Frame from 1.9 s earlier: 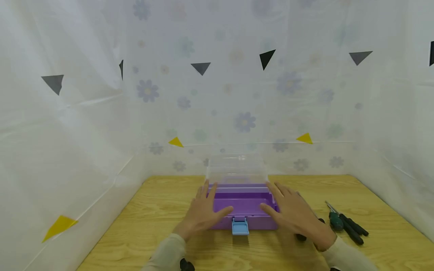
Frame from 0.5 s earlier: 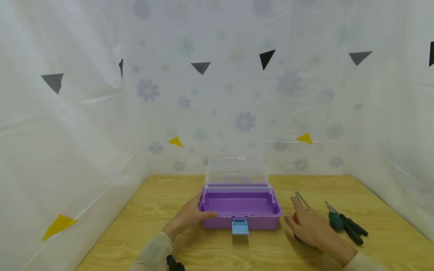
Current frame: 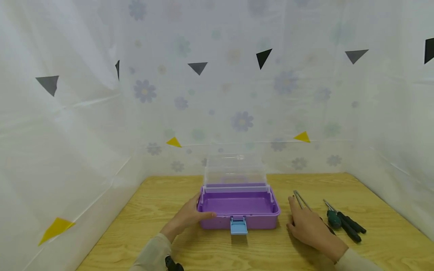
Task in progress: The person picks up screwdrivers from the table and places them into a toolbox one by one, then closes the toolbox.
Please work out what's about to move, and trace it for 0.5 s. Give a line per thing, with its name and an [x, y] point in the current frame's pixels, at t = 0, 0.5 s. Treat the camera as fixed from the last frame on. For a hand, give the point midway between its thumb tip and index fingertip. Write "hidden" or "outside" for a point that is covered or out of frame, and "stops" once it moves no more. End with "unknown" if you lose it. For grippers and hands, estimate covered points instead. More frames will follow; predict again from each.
right hand: [290, 211] [298, 206]

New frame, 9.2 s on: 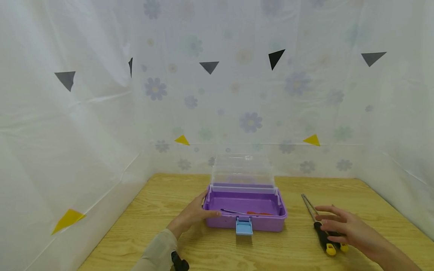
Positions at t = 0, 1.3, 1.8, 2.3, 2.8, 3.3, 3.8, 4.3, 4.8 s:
black and yellow screwdriver: [317, 225] [317, 225] [317, 225] [322, 216] [328, 209] [328, 208] [329, 199] [319, 198] [321, 196]
right hand: [320, 214] [313, 223] [316, 227] [329, 212] [343, 206] [346, 204] [350, 198] [342, 194] [345, 191]

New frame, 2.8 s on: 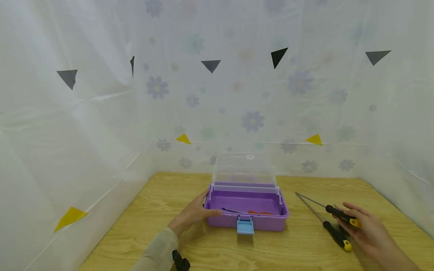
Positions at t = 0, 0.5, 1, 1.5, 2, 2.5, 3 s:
black and yellow screwdriver: [330, 209] [330, 208] [331, 199] [321, 198] [323, 196] [306, 196] [292, 196]
right hand: [345, 206] [349, 204] [352, 198] [344, 195] [347, 192] [328, 190] [311, 189]

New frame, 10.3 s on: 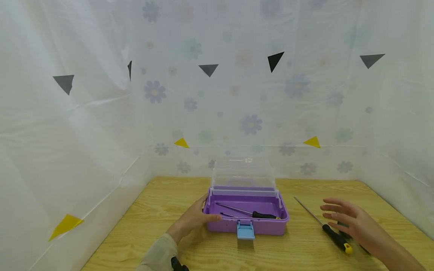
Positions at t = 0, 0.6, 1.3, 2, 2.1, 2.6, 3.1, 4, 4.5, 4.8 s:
black and yellow screwdriver: [325, 227] [325, 227] [325, 227] [326, 228] [326, 228] [327, 224] [328, 215] [330, 202] [321, 201] [313, 199]
right hand: [330, 205] [334, 213] [327, 221] [329, 228] [329, 229] [332, 223] [341, 205] [356, 197] [345, 193] [335, 191]

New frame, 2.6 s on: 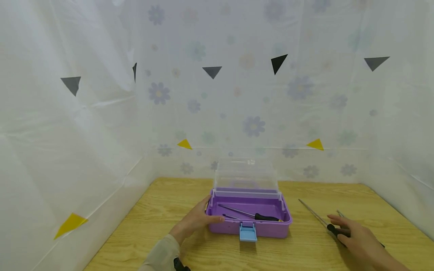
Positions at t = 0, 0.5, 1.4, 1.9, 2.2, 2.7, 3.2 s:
black and yellow screwdriver: [330, 227] [331, 218] [334, 205] [324, 204] [316, 202] [300, 202] [281, 205]
right hand: [335, 226] [345, 208] [359, 200] [348, 196] [338, 194] [321, 192] [297, 191]

